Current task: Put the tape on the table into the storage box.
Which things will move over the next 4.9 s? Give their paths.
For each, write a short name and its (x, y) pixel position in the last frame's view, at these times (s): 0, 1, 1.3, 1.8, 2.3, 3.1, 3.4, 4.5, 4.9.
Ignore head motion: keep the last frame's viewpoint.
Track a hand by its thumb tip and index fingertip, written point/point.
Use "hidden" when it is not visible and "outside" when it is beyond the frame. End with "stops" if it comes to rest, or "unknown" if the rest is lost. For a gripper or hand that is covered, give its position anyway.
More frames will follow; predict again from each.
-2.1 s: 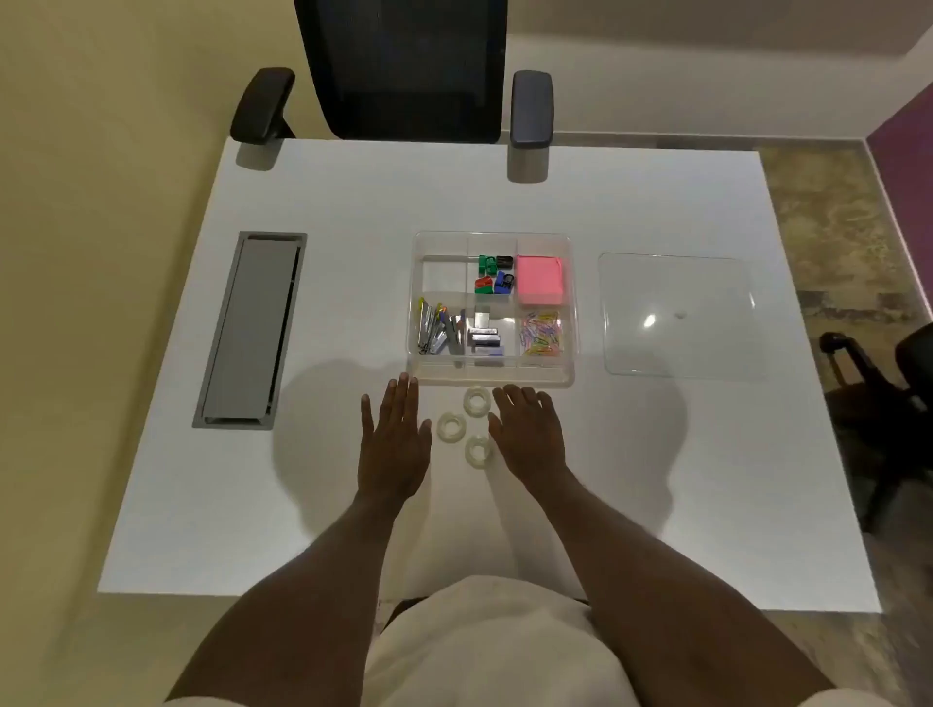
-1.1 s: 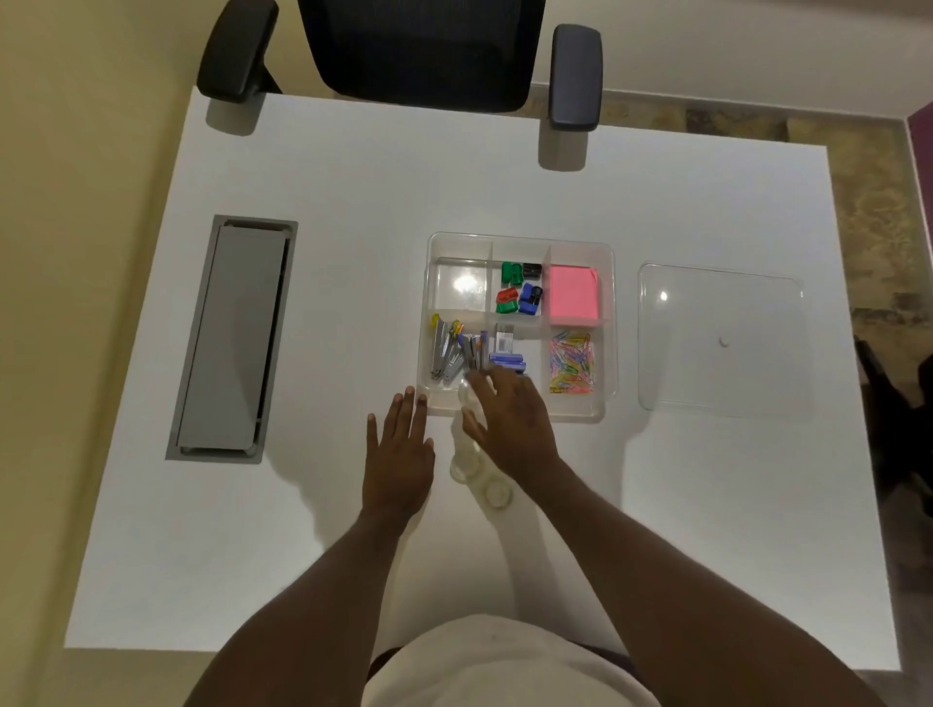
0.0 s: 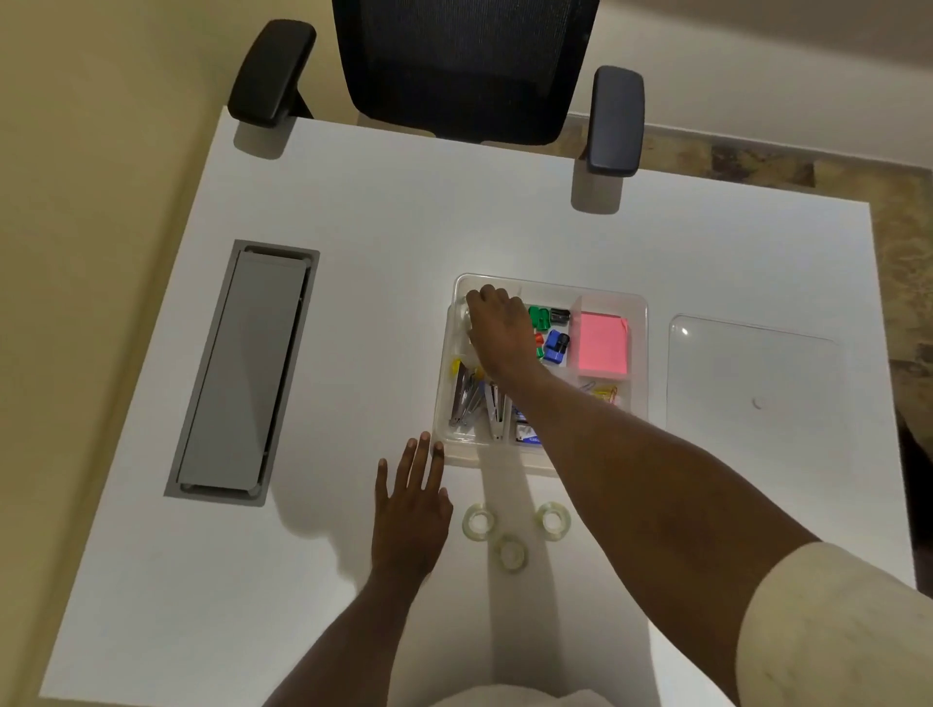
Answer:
clear tape roll: (553, 520) (546, 523) (547, 520) (528, 478) (497, 338) (490, 325) stops
clear tape roll: (480, 520) (480, 520) (480, 520) (480, 520) (480, 520) (480, 520) (480, 520) (487, 524) (486, 501)
left hand: (439, 492)/(432, 446) (454, 498)/(436, 449) (454, 498)/(436, 449) (456, 496)/(435, 447) (453, 494)/(432, 444) (454, 494)/(432, 445) (453, 497)/(433, 446) (487, 555)/(492, 502) (489, 517)/(483, 474)
right hand: (485, 333)/(479, 309) (538, 550)/(547, 506) (552, 553)/(550, 512) (516, 499)/(528, 460) (498, 357)/(501, 325) (508, 336)/(502, 311) (517, 380)/(511, 355) (501, 578)/(516, 529) (505, 554)/(520, 515)

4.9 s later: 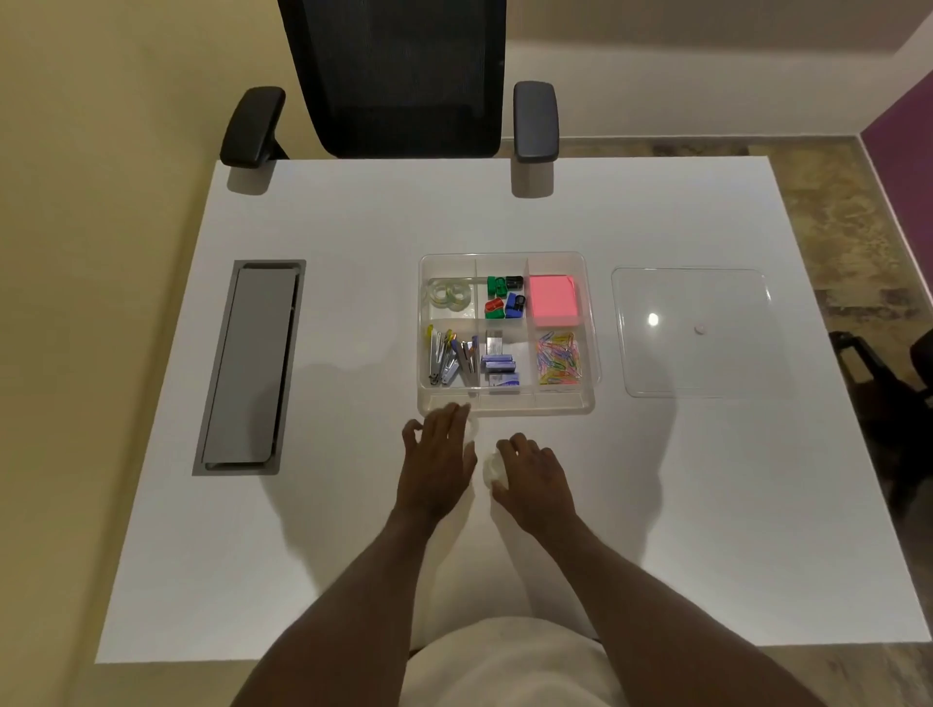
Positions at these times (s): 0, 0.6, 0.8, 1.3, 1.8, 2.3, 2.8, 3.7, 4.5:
clear tape roll: (466, 434) (457, 293) (459, 292) (452, 292) hidden hidden hidden hidden hidden
clear tape roll: (497, 471) (476, 454) (476, 450) (477, 339) (458, 304) (455, 300) (459, 298) hidden hidden
left hand: (471, 447)/(461, 412) (443, 307)/(442, 288) (455, 307)/(443, 289) (415, 309)/(420, 287) (390, 394)/(389, 365) (403, 415)/(394, 381) (395, 371)/(390, 344) (446, 306)/(439, 287) (447, 298)/(442, 284)
right hand: (490, 480)/(500, 447) (475, 473)/(483, 432) (474, 469)/(484, 429) (469, 345)/(484, 314) (460, 306)/(468, 286) (466, 308)/(467, 284) (473, 299)/(468, 278) (473, 294)/(463, 286) (470, 300)/(461, 280)

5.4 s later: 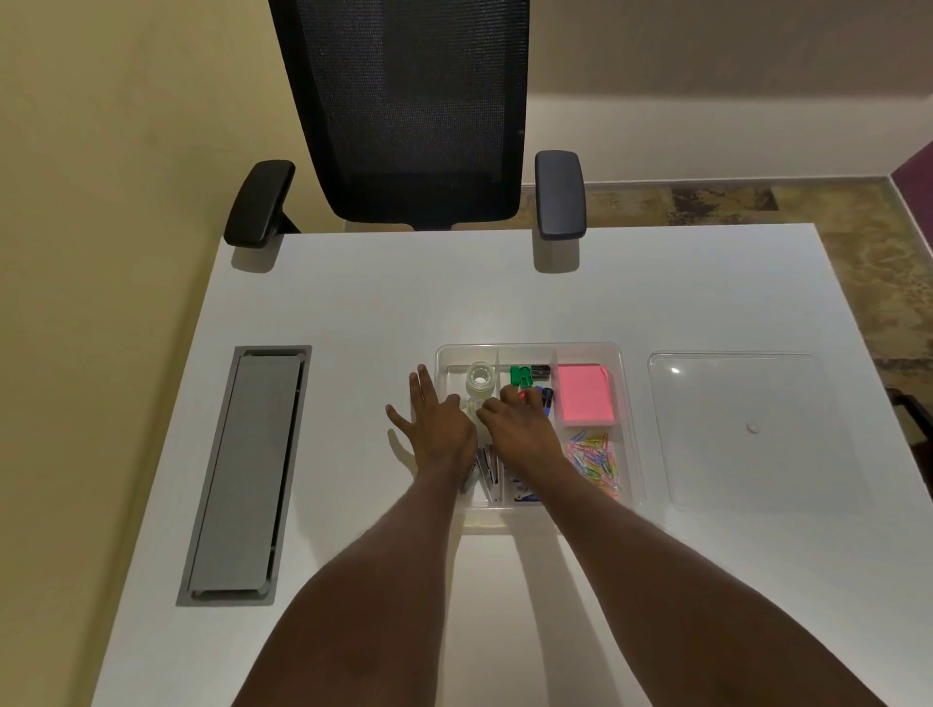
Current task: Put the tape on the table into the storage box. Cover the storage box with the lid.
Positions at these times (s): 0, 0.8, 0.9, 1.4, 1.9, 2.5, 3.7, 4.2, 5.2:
left hand: (454, 416)/(460, 406) (464, 412)/(466, 419) (465, 412)/(468, 418) (468, 413)/(464, 417) (469, 437)/(441, 403) (473, 449)/(438, 415) (512, 545)/(499, 486) (651, 513)/(627, 464) (692, 438)/(659, 413)
right hand: (494, 432)/(489, 415) (486, 428)/(489, 414) (486, 429)/(486, 413) (497, 445)/(488, 412) (566, 437)/(589, 394) (582, 462)/(614, 421) (611, 580)/(613, 524) (737, 530)/(733, 492) (828, 429)/(856, 421)

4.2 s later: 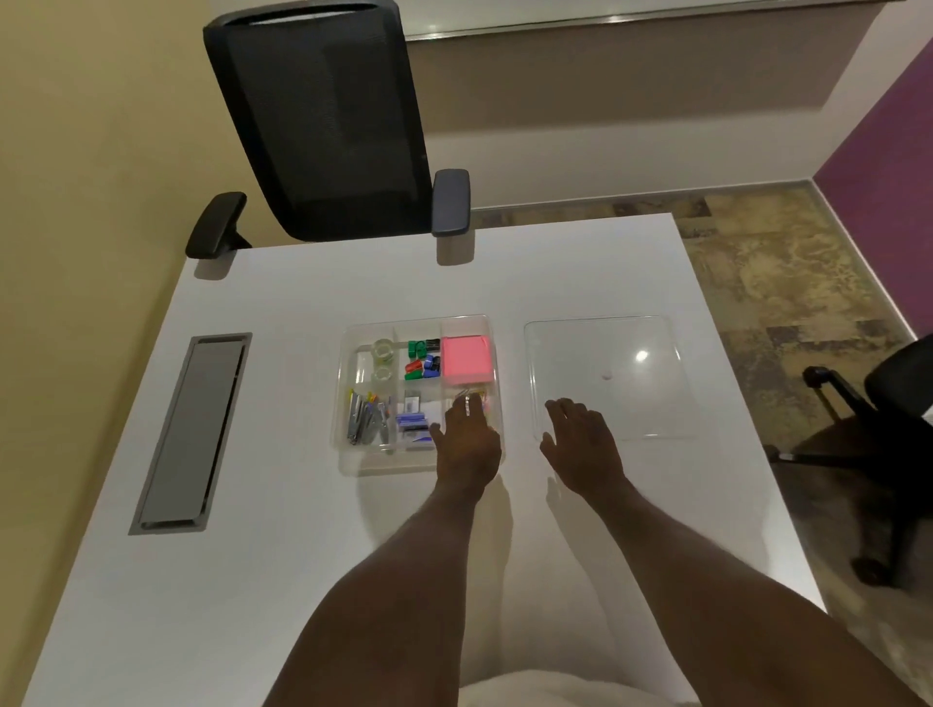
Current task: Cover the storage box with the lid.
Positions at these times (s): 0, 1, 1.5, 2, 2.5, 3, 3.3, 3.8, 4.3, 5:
clear plastic lid: (606, 376) (605, 375) (606, 379) (596, 347) (510, 330) (426, 318) (414, 342) (407, 373) (414, 380) (418, 378)
left hand: (487, 429)/(472, 394) (545, 382)/(525, 366) (544, 377)/(522, 367) (500, 350)/(496, 331) (401, 342)/(403, 332) (313, 334)/(314, 326) (297, 343)/(304, 342) (319, 383)/(316, 379) (327, 383)/(328, 380) (334, 386)/(332, 380)
right hand: (552, 437)/(557, 412) (659, 369)/(685, 362) (679, 366)/(693, 364) (700, 356)/(689, 343) (622, 328)/(609, 323) (545, 311)/(540, 305) (514, 308)/(530, 311) (487, 354)/(495, 353) (487, 361)/(491, 365) (490, 362)/(491, 368)

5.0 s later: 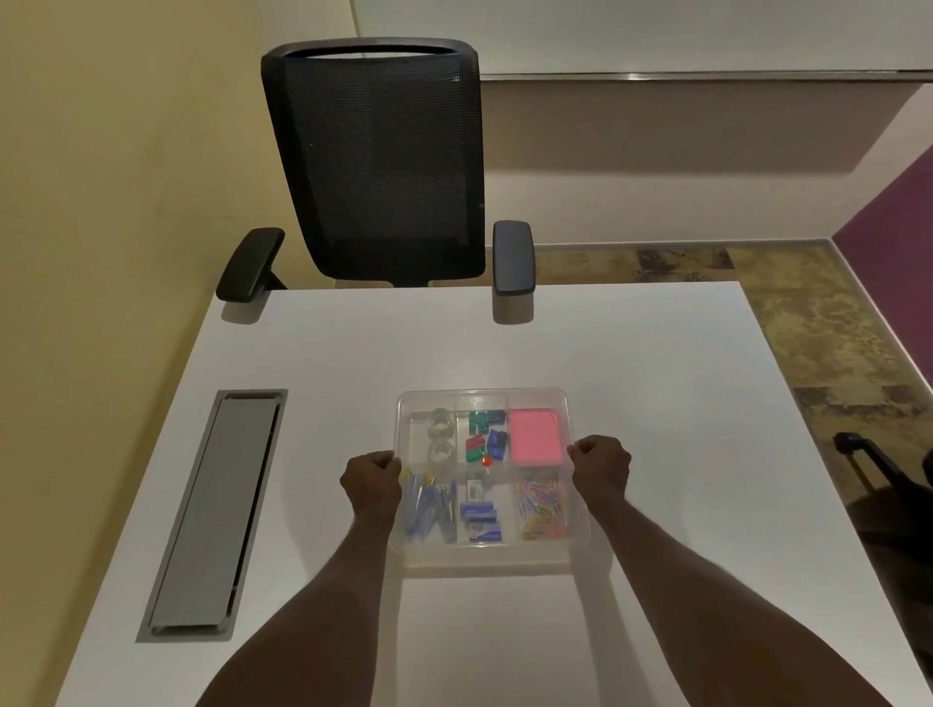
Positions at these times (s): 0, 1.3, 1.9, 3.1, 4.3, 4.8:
clear plastic lid: (487, 462) (487, 460) (486, 463) (481, 471) stops
left hand: (394, 469)/(396, 466) (451, 411)/(426, 379) (448, 432)/(422, 394) (437, 487)/(416, 450) (474, 545)/(458, 493) (461, 561)/(463, 508)
right hand: (573, 450)/(574, 457) (532, 426)/(551, 387) (530, 431)/(550, 392) (534, 483)/(553, 458) (481, 555)/(496, 501) (494, 606)/(496, 549)

